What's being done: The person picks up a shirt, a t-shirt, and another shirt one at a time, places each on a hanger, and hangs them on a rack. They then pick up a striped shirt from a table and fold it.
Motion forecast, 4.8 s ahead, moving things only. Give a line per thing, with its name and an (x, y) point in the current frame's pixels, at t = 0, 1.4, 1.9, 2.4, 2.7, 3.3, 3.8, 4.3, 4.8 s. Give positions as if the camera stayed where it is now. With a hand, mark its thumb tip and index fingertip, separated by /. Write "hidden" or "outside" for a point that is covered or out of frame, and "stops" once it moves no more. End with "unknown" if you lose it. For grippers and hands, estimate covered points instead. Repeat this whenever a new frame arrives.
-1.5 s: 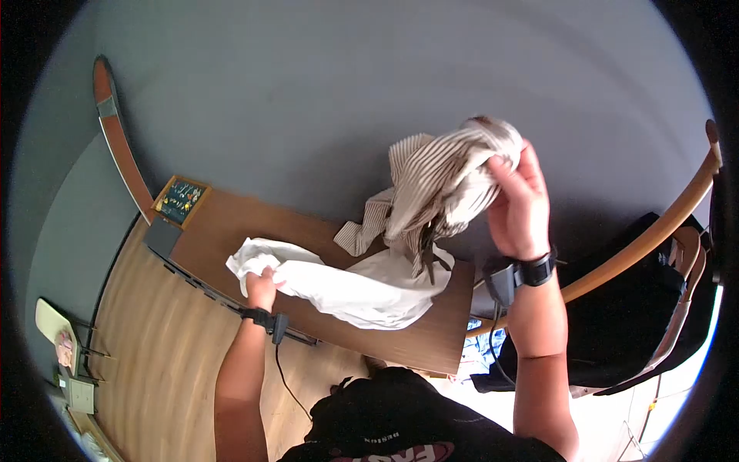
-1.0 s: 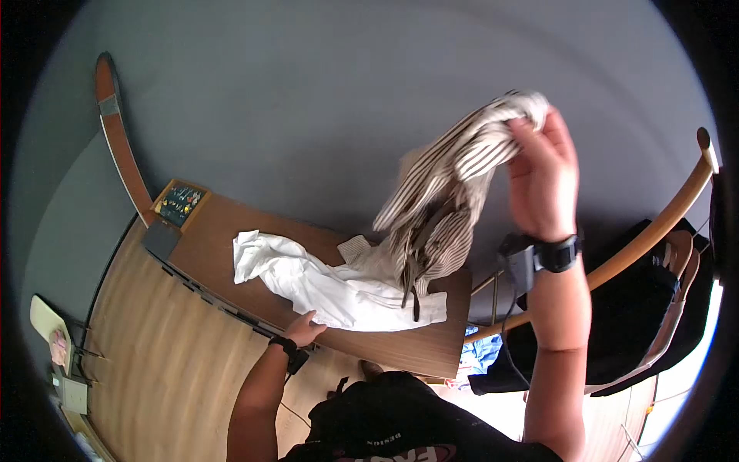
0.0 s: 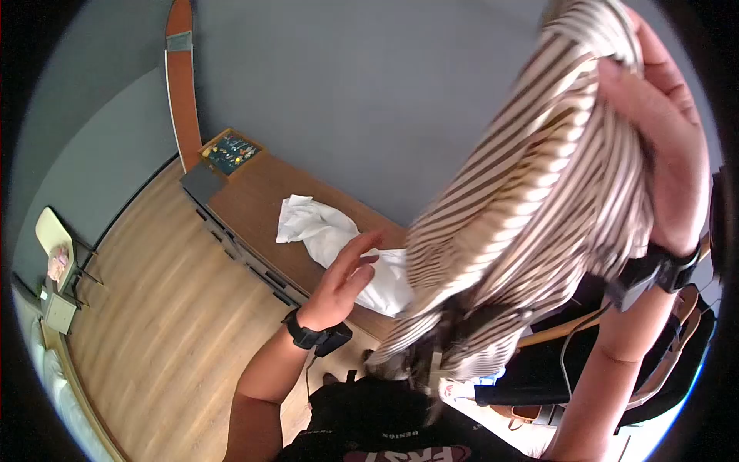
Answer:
brown and white striped shirt: (525, 214) (208, 339) (230, 351) (224, 379) (264, 395) (316, 373) (327, 375) (304, 377) (305, 386)
left hand: (371, 269)/(376, 235) (177, 376)/(162, 362) (155, 379)/(149, 368) (201, 407)/(204, 391) (225, 403)/(230, 377) (306, 399)/(280, 383) (314, 400)/(304, 381) (271, 389)/(273, 376) (320, 413)/(291, 374)
right hand: (634, 63)/(604, 32) (235, 310)/(225, 292) (276, 388)/(283, 369) (274, 387)/(252, 340) (277, 389)/(266, 374) (314, 374)/(303, 368) (343, 373)/(332, 365) (346, 372)/(337, 370) (324, 415)/(325, 406)

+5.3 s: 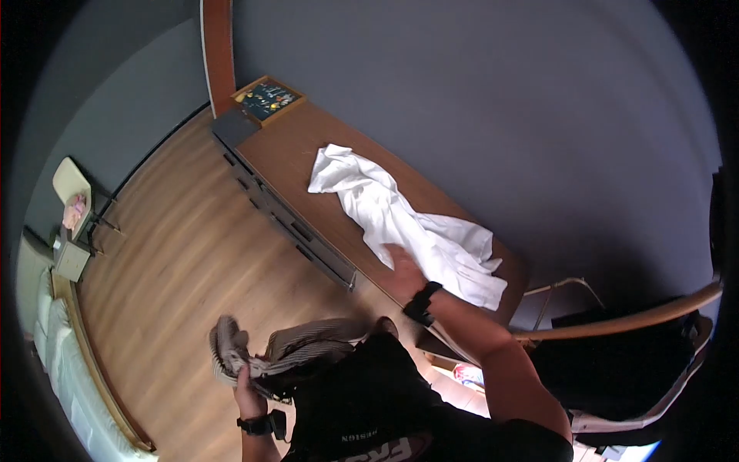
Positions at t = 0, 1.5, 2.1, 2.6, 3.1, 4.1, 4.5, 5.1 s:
brown and white striped shirt: (271, 353) (274, 363) (362, 126) (393, 195) stops
white collared shirt: (404, 225) (428, 272) (540, 260) (501, 270) (462, 317) outside outside outside
left hand: (245, 367)/(249, 355) (263, 363)/(262, 358) (362, 57)/(392, 65) (382, 220)/(385, 226) (353, 340)/(359, 322) outside outside outside
right hand: (376, 275)/(384, 246) (409, 241)/(411, 237) (553, 288)/(558, 274) (497, 332)/(505, 316) (416, 386)/(415, 352) outside outside outside

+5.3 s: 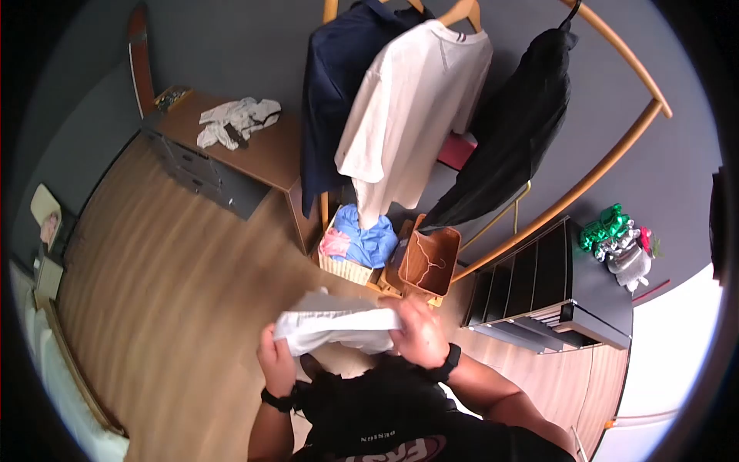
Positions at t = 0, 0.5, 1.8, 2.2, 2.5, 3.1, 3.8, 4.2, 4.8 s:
white collared shirt: (337, 326) (403, 331) (411, 374) (394, 367) (368, 373) (307, 444) (317, 451) (321, 431) (363, 384)
pink hanger: (424, 259) (424, 259) (427, 268) (433, 259) (437, 274) (397, 274) (266, 362) (326, 376) (373, 358)
left hand: (282, 337)/(281, 327) (347, 366)/(348, 363) (440, 388)/(450, 386) (424, 403)/(427, 402) (380, 422)/(386, 426) (270, 450)/(279, 457) outside/(258, 459) outside (337, 421)/(323, 421)
right hand: (399, 324)/(388, 301) (441, 335)/(427, 323) (416, 282)/(415, 286) (441, 261)/(439, 267) (452, 282)/(451, 286) (446, 330)/(450, 322) (400, 434)/(375, 438) (377, 387)/(367, 388) (400, 379)/(390, 375)

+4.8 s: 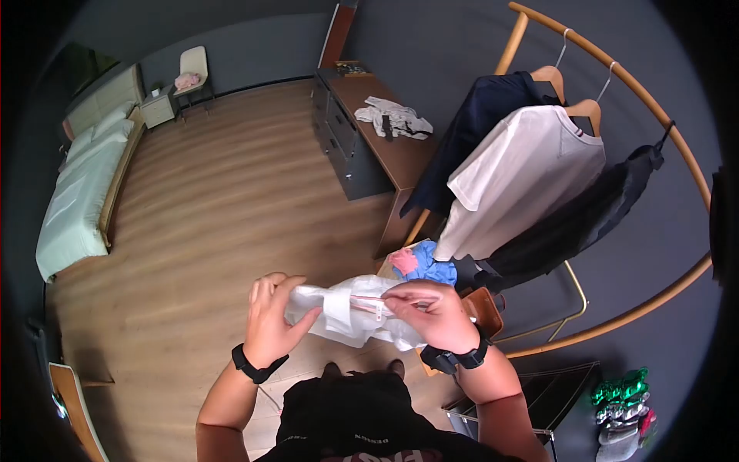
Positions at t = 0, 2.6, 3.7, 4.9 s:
white collared shirt: (356, 312) (563, 326) stops
pink hanger: (379, 304) (685, 221) hidden hidden

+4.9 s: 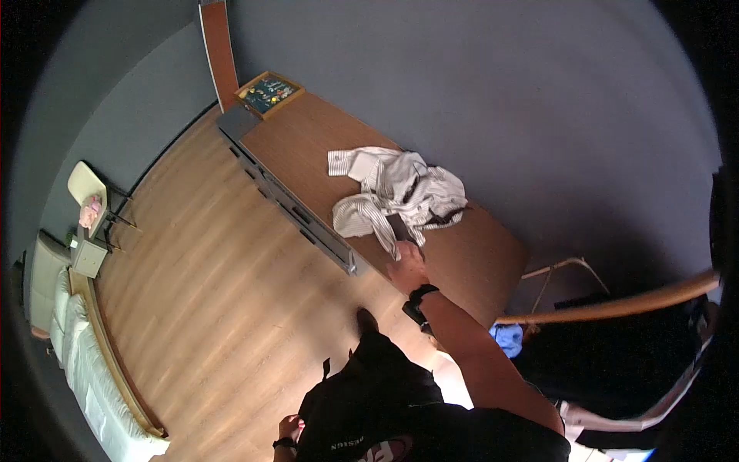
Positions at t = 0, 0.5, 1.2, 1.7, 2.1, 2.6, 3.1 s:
brown and white striped shirt: (396, 194) (395, 193) (307, 371) (332, 459) outside outside outside
left hand: (298, 417)/(302, 421) (283, 392)/(286, 393) (275, 366)/(289, 364) (290, 444)/(296, 441) outside outside outside
right hand: (391, 266)/(402, 245) (392, 248)/(388, 242) (347, 420)/(348, 427) outside outside outside outside

